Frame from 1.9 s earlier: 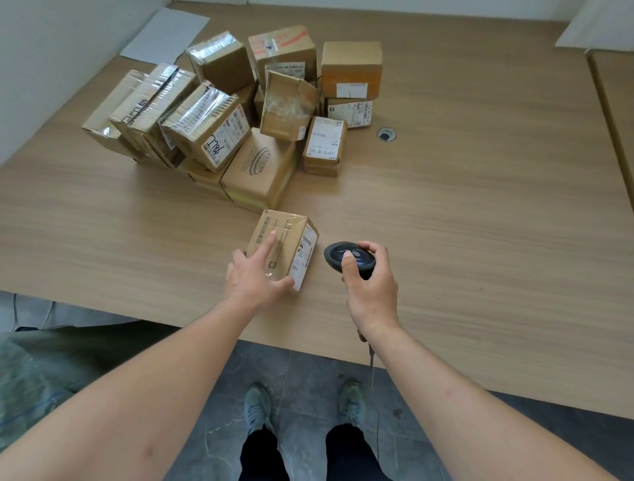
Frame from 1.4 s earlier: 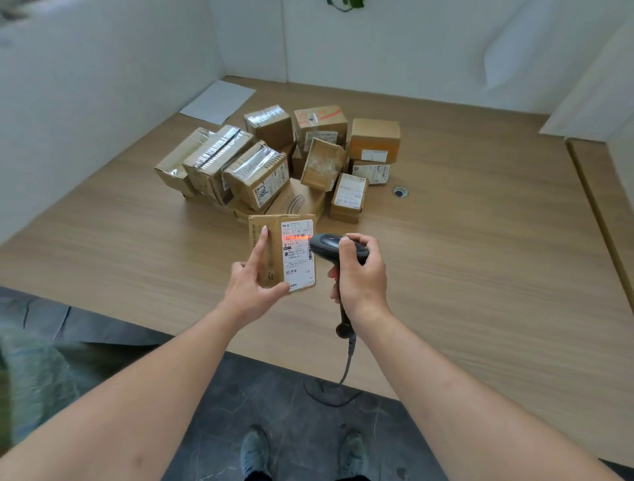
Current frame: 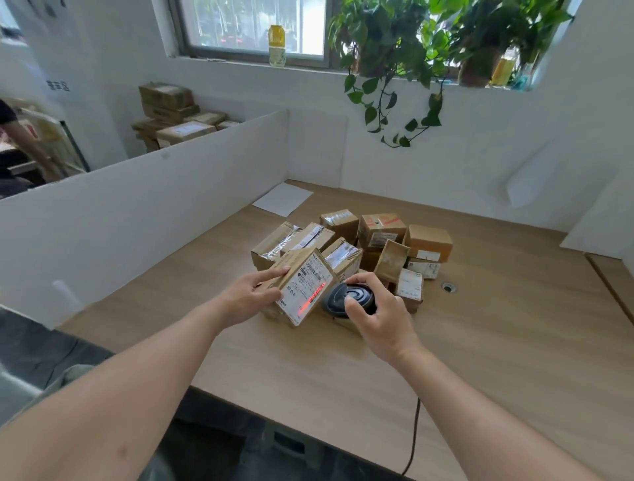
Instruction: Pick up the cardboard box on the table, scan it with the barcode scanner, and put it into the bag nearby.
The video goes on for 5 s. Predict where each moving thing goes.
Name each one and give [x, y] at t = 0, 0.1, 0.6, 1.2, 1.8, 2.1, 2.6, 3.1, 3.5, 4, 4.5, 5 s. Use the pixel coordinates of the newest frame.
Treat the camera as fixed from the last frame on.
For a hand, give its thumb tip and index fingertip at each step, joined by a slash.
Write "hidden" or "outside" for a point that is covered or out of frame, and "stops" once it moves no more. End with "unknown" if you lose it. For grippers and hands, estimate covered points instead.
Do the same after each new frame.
black barcode scanner: [350, 300] [350, 302] [306, 333] [81, 471] outside [99, 480] [92, 470] [107, 454] [220, 419] [393, 341] [433, 268] [439, 267]
flat cardboard box with printed text: [298, 287] [296, 289] [247, 338] outside outside outside [80, 477] hidden hidden hidden hidden hidden
left hand: [280, 294]/[291, 271] [281, 298]/[290, 272] [237, 358]/[230, 325] outside outside outside outside/[83, 468] [73, 480]/[77, 438] [185, 425]/[177, 380] [353, 341]/[343, 311] [402, 272]/[398, 252] [412, 263]/[388, 230]
right hand: [346, 300]/[346, 285] [345, 302]/[345, 287] [305, 327]/[306, 318] [71, 466]/[82, 444] outside/[59, 476] [99, 477]/[100, 467] [91, 465]/[97, 452] [101, 447]/[119, 432] [207, 414]/[227, 389] [392, 333]/[398, 323] [434, 262]/[440, 262] [440, 263]/[445, 264]

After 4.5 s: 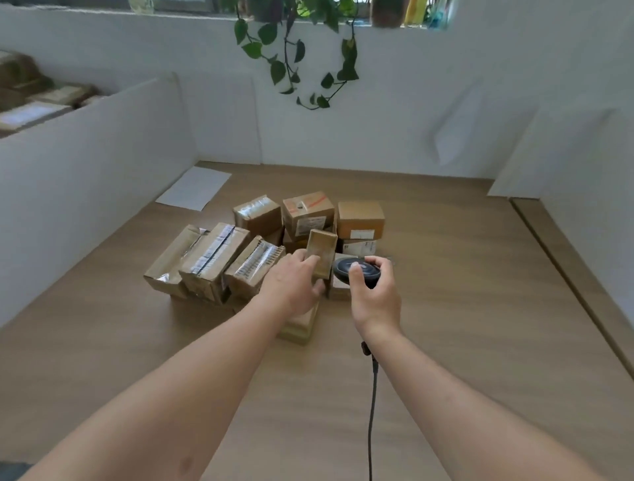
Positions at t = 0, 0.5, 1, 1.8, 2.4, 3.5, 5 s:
black barcode scanner: [357, 272] [370, 256] [386, 260] [438, 320] [431, 345] [407, 370] [405, 337]
long taped cardboard box: [321, 253] [323, 242] [331, 247] [377, 316] [353, 348] [356, 348] [310, 318]
left hand: [324, 280]/[318, 253] [342, 253]/[310, 218] [341, 269]/[320, 238] [386, 351]/[364, 313] [348, 373]/[325, 345] [359, 370]/[346, 346] [294, 341]/[287, 308]
right hand: [357, 265]/[364, 262] [370, 252]/[376, 251] [384, 253]/[388, 253] [440, 314]/[438, 310] [433, 339]/[429, 333] [405, 366]/[409, 356] [415, 337]/[404, 312]

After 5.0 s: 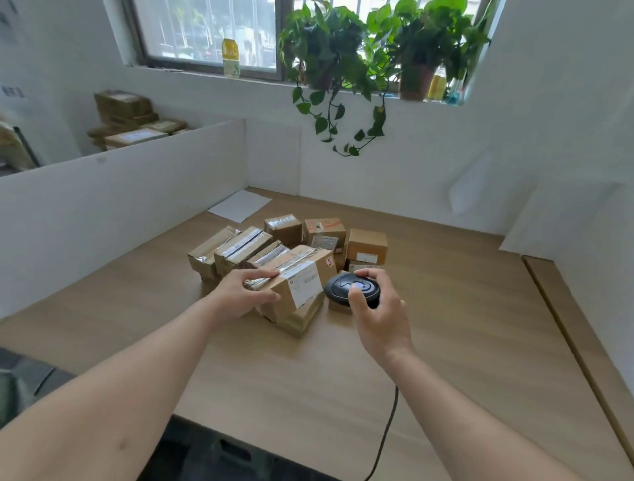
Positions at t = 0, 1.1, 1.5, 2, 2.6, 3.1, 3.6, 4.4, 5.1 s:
black barcode scanner: [352, 291] outside outside outside outside outside outside [305, 370] [380, 281]
long taped cardboard box: [295, 281] outside outside outside outside outside hidden hidden hidden
left hand: [280, 294]/[281, 272] outside outside outside outside outside outside [266, 378]/[275, 336] [344, 294]/[347, 278]
right hand: [356, 288]/[355, 277] outside outside outside outside outside outside [300, 360]/[317, 348] [380, 276]/[387, 275]

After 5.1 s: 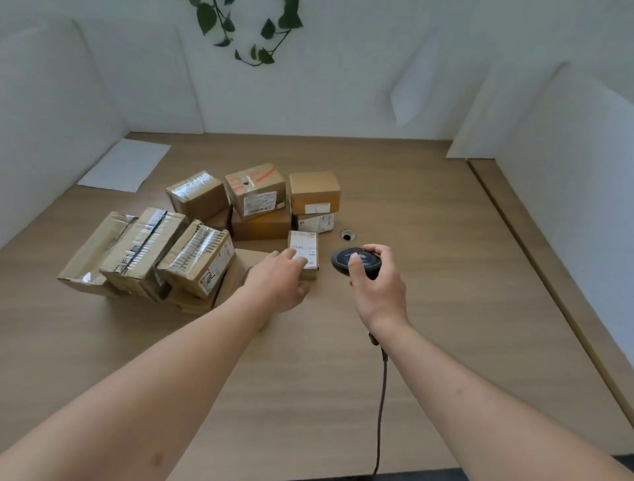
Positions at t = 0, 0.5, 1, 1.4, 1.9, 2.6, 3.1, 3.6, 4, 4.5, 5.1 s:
black barcode scanner: [356, 263] [346, 242] [355, 248] [362, 255] [371, 258] [379, 267] [371, 249] [373, 269] [384, 298] [375, 408] outside
small cardboard box with white label: [304, 253] [303, 251] [308, 258] [316, 261] [327, 259] [325, 268] [323, 266] [310, 269] [291, 268] [237, 378] outside
left hand: [309, 284]/[306, 257] [320, 266]/[307, 252] [327, 272]/[296, 252] [328, 275]/[297, 245] [333, 273]/[313, 233] [335, 276]/[306, 256] [323, 268]/[301, 230] [303, 273]/[288, 222] [280, 277]/[263, 224] [226, 381]/[180, 344] outside
right hand: [354, 256]/[362, 251] [343, 236]/[346, 236] [353, 242]/[355, 243] [360, 250]/[363, 249] [370, 251]/[370, 252] [379, 260]/[380, 258] [373, 241]/[372, 236] [375, 261]/[376, 250] [390, 294]/[383, 275] [378, 412]/[363, 373] outside

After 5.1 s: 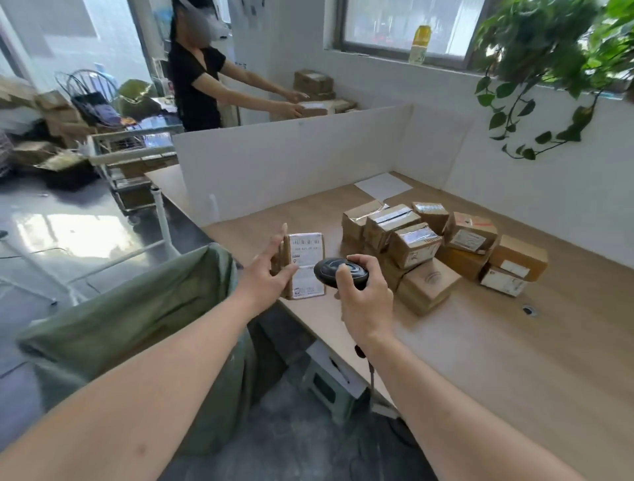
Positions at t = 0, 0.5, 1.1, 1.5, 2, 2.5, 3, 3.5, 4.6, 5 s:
black barcode scanner: [341, 274] [201, 275] [197, 291] [199, 300] [201, 303] [200, 301] [196, 297] [282, 293] [493, 275] [482, 283]
small cardboard box with white label: [302, 266] [165, 288] [178, 331] [187, 334] [189, 362] [164, 387] [164, 387] hidden hidden hidden
left hand: [296, 264]/[289, 222] [162, 286]/[154, 250] [176, 335]/[175, 306] [178, 340]/[184, 313] [183, 360]/[196, 335] [181, 338]/[190, 321] [177, 317]/[189, 301] [258, 300]/[269, 282] [451, 283]/[455, 270] [442, 293]/[441, 272]
right hand: [341, 266]/[346, 260] [194, 268]/[205, 263] [194, 286]/[201, 283] [198, 296]/[204, 292] [201, 299]/[207, 295] [199, 296]/[207, 293] [194, 288]/[208, 288] [280, 283]/[295, 283] [495, 266]/[499, 273] [483, 276]/[486, 282]

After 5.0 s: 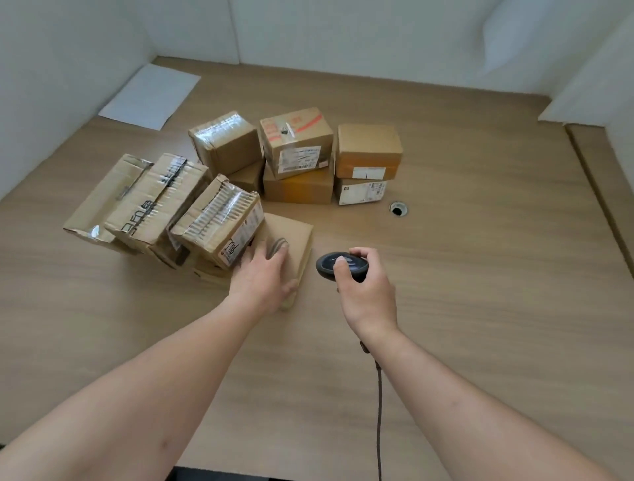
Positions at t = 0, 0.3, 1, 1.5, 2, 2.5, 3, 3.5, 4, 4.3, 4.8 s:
black barcode scanner: [342, 267] [360, 275] [395, 280] [394, 267] [407, 232] [419, 259] [445, 394] outside hidden outside outside
cardboard box with arc logo: [282, 253] [291, 258] [307, 274] [309, 263] [323, 228] [319, 205] [279, 255] [73, 456] outside outside outside
left hand: [299, 281]/[285, 242] [315, 298]/[309, 254] [333, 296]/[305, 259] [321, 294]/[300, 239] [325, 267]/[301, 197] [313, 266]/[281, 179] [308, 398]/[221, 301] outside unknown
right hand: [339, 259]/[346, 256] [357, 267]/[361, 264] [396, 270]/[393, 268] [398, 256]/[397, 254] [419, 218]/[414, 221] [431, 240]/[425, 234] [457, 380]/[449, 363] outside unknown

